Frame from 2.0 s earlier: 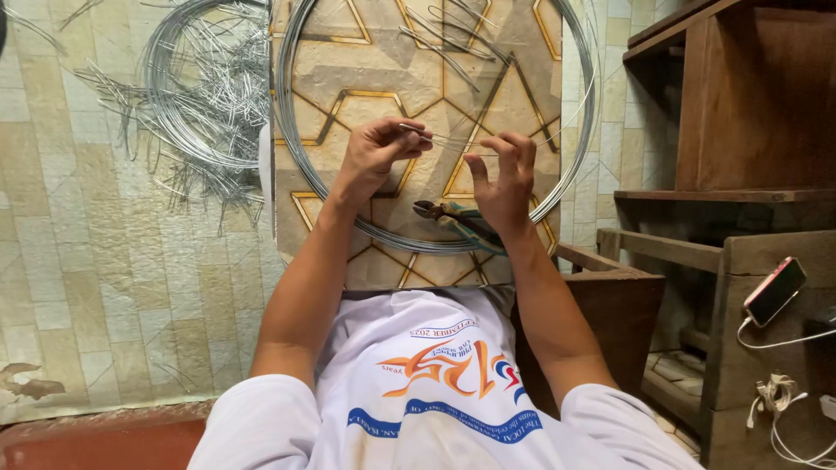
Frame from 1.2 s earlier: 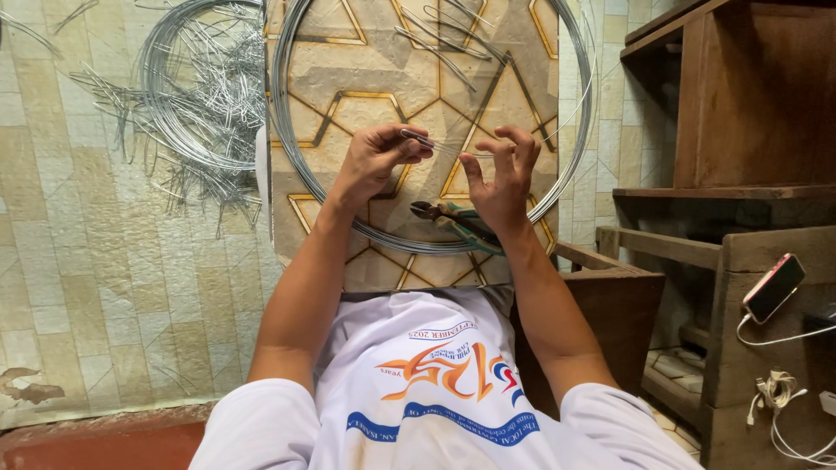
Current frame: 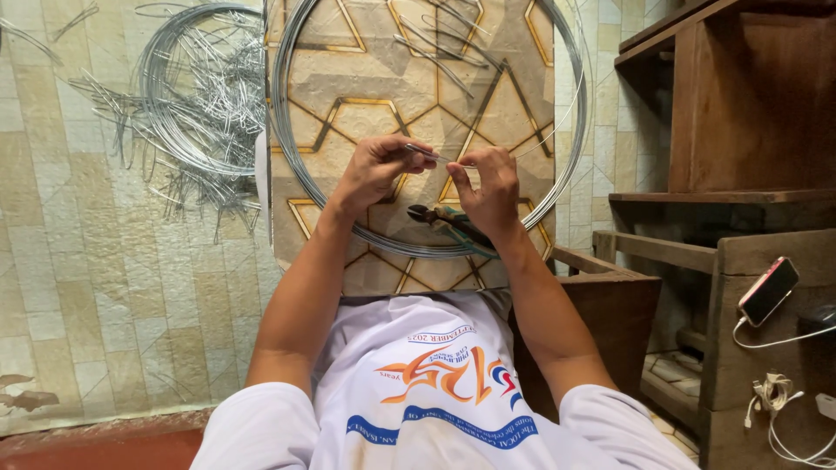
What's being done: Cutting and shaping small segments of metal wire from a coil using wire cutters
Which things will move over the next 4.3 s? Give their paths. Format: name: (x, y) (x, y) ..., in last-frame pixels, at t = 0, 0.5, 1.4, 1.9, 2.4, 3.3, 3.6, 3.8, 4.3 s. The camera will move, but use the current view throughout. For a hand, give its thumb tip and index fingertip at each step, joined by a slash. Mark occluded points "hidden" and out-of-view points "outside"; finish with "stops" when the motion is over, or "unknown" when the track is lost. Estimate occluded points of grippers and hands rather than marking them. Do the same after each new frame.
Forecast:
folded hairpin-shaped wire piece: (434, 155) (423, 143) (421, 145) (420, 146) (419, 145) (402, 156) (401, 156) (411, 143) (394, 140)
left hand: (424, 158)/(430, 147) (405, 136)/(411, 130) (400, 135)/(407, 131) (396, 131)/(401, 129) (398, 131)/(403, 130) (439, 176)/(434, 178) (435, 174)/(432, 177) (440, 159)/(420, 154) (432, 162)/(429, 154)
right hand: (450, 167)/(461, 164) (454, 161)/(461, 149) (452, 162)/(462, 152) (451, 164)/(452, 157) (453, 164)/(451, 159) (444, 177)/(446, 177) (443, 178)/(444, 176) (450, 168)/(452, 167) (435, 167)/(435, 161)

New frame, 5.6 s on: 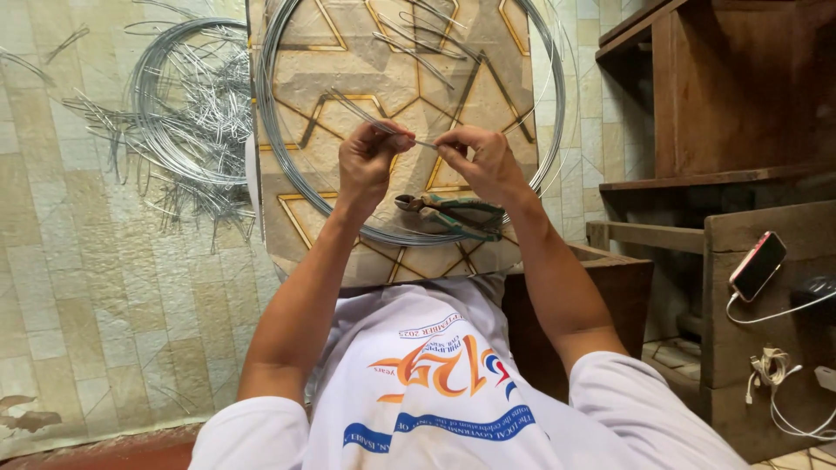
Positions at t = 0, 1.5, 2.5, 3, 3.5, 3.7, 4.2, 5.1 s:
folded hairpin-shaped wire piece: (370, 119) hidden (388, 126) stops
left hand: (407, 136)/(403, 130) (433, 191)/(440, 187) (424, 170)/(429, 166) (444, 173)/(449, 172) (448, 188)/(447, 189) (447, 187)/(444, 191) (446, 189)/(446, 191) (474, 151)/(471, 133)
right hand: (439, 147)/(432, 145) (423, 182)/(418, 179) (437, 174)/(444, 164) (456, 182)/(500, 171) (443, 173)/(465, 171) (442, 175)/(460, 171) (445, 173)/(457, 173) (433, 170)/(436, 171)

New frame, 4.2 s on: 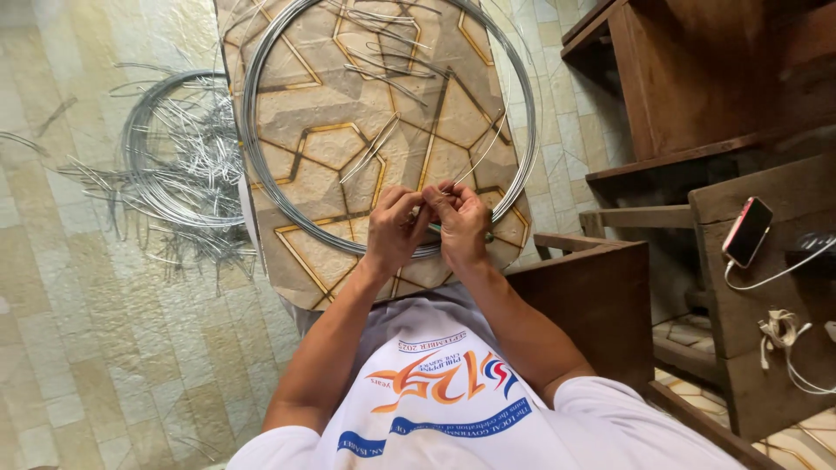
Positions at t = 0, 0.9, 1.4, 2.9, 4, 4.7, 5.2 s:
left hand: (431, 203)/(431, 204) (452, 163)/(447, 147) (471, 147)/(465, 157) (481, 187)/(470, 191) (452, 183)/(449, 187) (407, 195)/(406, 192) (396, 195)/(397, 194)
right hand: (429, 187)/(441, 186) (418, 186)/(422, 187) (424, 205)/(428, 215) (389, 252)/(395, 252) (401, 267)/(411, 255) (473, 208)/(490, 190) (536, 119)/(532, 113)

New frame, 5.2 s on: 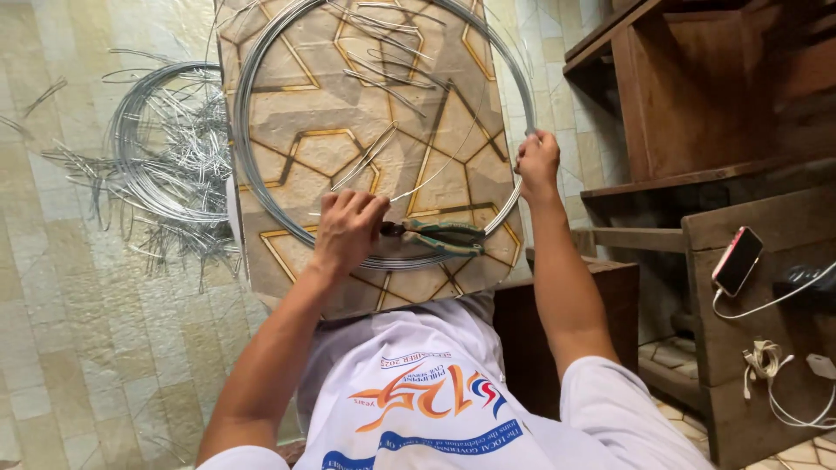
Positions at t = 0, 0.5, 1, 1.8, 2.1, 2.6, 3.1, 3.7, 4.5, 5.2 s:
green-handled wire cutters: (432, 234) (432, 234) (424, 225) (404, 209) (405, 207) (408, 209) (416, 219) (426, 221) (440, 221) (444, 227)
left hand: (384, 208)/(386, 206) (353, 190)/(351, 191) (368, 193)/(368, 191) (374, 195)/(377, 192) (375, 196)/(378, 194) (375, 196)/(378, 195) (379, 197)/(383, 196) (384, 199)/(387, 198) (390, 196)/(392, 195) (388, 191)/(387, 191)
right hand: (531, 138)/(527, 131) (493, 208)/(516, 196) (447, 259)/(451, 258) (448, 251)/(446, 260) (446, 250)/(443, 258) (440, 252)/(441, 259) (440, 243)/(432, 238) (432, 248)/(437, 255) (419, 266)/(432, 258) (421, 248)/(431, 249)

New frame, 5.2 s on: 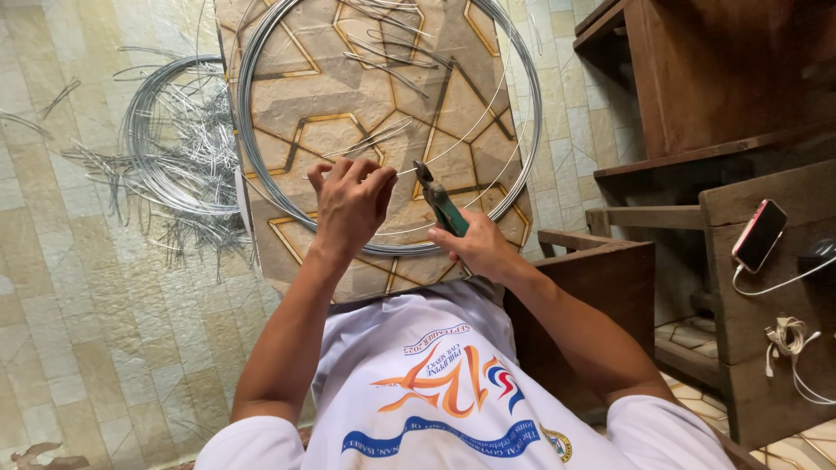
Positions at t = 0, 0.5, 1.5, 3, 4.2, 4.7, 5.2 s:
green-handled wire cutters: (441, 205) (436, 207) (448, 217) (463, 228) stops
left hand: (393, 176)/(392, 176) (404, 183)/(414, 156) (418, 192)/(441, 181) (435, 212)/(454, 197) (420, 208)/(451, 193) stops
right hand: (428, 232)/(438, 233) (421, 232)/(435, 238) (439, 242)/(449, 236) (441, 266)/(463, 257) (441, 253)/(467, 256) stops

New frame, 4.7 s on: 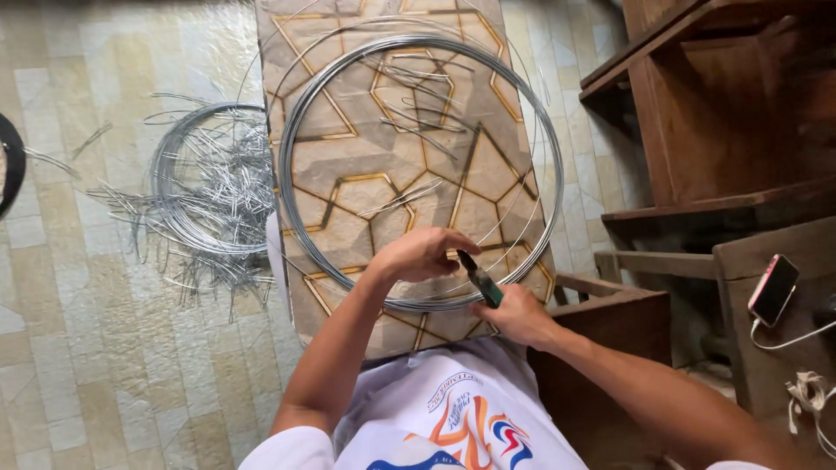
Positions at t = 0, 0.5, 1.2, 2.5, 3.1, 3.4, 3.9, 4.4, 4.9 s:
green-handled wire cutters: (482, 283) (482, 282) (513, 305) (472, 185) stops
folded hairpin-shaped wire piece: (406, 198) (406, 198) (406, 198) (406, 198) (406, 198) (407, 200) (410, 239) (359, 288) (343, 282)
short silver wire segment: hidden hidden (440, 258) (430, 268) (435, 114) stops
left hand: (456, 268)/(477, 257) (456, 267)/(476, 254) (453, 267)/(472, 256) (449, 281)/(472, 270) (466, 144)/(473, 108) (441, 199)/(436, 181) (443, 221)/(447, 216) (427, 311)/(414, 285) (407, 295)/(403, 293)
right hand: (469, 308)/(491, 314) (471, 305)/(492, 312) (503, 320)/(516, 334) (495, 246)/(487, 232) (495, 241)/(494, 238) (491, 244)/(492, 239) (486, 256)/(492, 252) (500, 262)/(501, 256) (499, 278)/(500, 272)

